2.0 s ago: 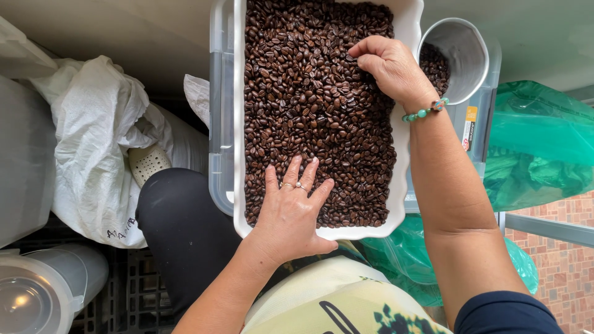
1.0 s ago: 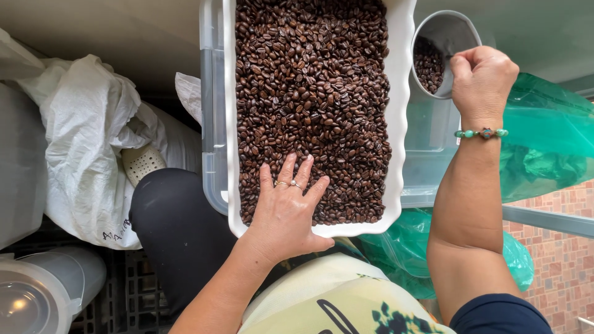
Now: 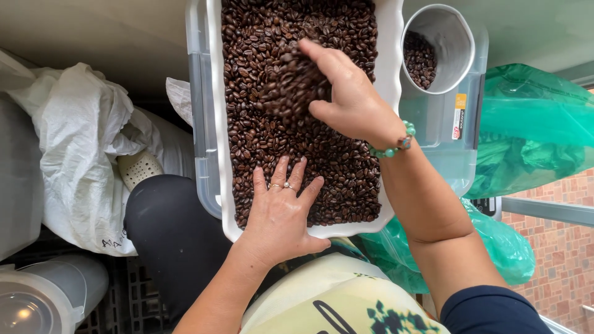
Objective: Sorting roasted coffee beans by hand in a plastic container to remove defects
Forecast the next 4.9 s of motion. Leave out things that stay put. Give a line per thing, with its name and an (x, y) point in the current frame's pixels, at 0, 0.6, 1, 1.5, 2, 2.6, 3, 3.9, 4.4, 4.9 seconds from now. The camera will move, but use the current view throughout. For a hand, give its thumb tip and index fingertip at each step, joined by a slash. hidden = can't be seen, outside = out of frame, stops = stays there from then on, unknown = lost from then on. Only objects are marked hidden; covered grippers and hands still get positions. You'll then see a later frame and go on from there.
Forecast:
right hand: (323, 103)/(304, 43) (353, 67)/(337, 39) (341, 93)/(326, 55) (317, 85)/(312, 83) (330, 88)/(327, 89) (304, 118)/(297, 103) (300, 115)/(294, 105) (295, 78)/(296, 81) (453, 52)/(449, 52) (290, 119)/(275, 110)

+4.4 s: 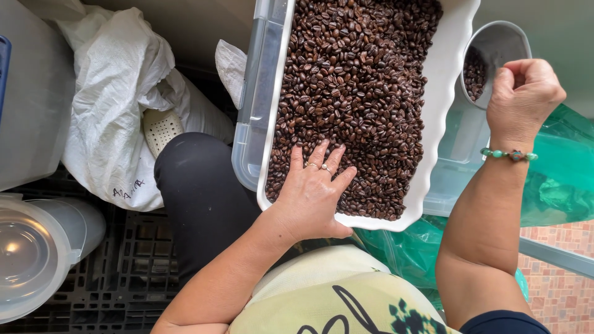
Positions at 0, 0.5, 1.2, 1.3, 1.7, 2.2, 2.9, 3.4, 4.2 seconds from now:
right hand: (510, 73)/(506, 72) (344, 103)/(334, 91) (385, 88)/(392, 54) (378, 95)/(384, 57) (365, 117)/(355, 104) (399, 72)/(393, 59) (380, 67)/(379, 57) (382, 63)/(385, 64) (366, 77)/(361, 78)

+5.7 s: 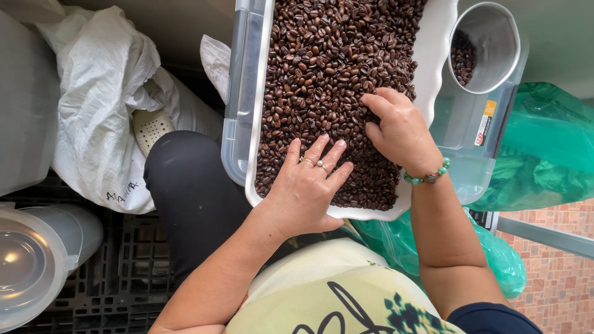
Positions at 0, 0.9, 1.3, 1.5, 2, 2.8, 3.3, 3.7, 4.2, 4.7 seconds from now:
left hand: (337, 221)/(350, 166) (346, 213)/(328, 193) (343, 216)/(327, 190) (341, 218)/(328, 190) (338, 222)/(332, 182) stops
right hand: (370, 122)/(361, 98) (371, 125)/(362, 101) (390, 91)/(383, 79) (376, 79)/(368, 66) (331, 145)/(325, 126) (347, 72)/(343, 66) (305, 98)/(292, 95) (321, 45)/(316, 32) (291, 97)/(279, 90) (335, 83)/(326, 80)

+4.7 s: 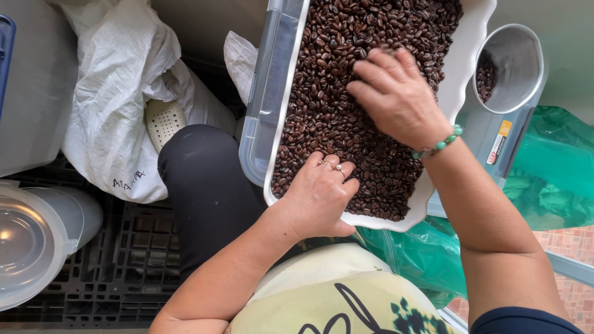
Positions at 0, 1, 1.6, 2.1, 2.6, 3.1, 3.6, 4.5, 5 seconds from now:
single roasted coffee bean: hidden (302, 64) (348, 81) (342, 80) (343, 87) hidden hidden hidden hidden
right hand: (361, 90)/(352, 87) (306, 61)/(308, 59) (356, 74)/(352, 78) (351, 77)/(344, 78) (348, 86)/(345, 86) (345, 52)/(342, 42) (351, 61)/(340, 68) (344, 78)/(346, 81) (366, 90)/(359, 72)

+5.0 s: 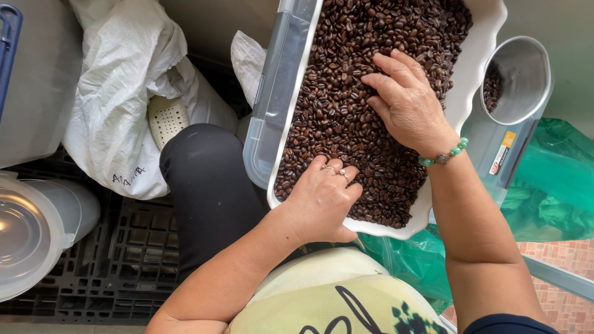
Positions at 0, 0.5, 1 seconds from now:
left hand: (358, 235)/(350, 193) (353, 236)/(344, 204) (333, 216)/(334, 207)
right hand: (373, 97)/(367, 79) (363, 88)/(359, 66) (374, 148)/(372, 124)

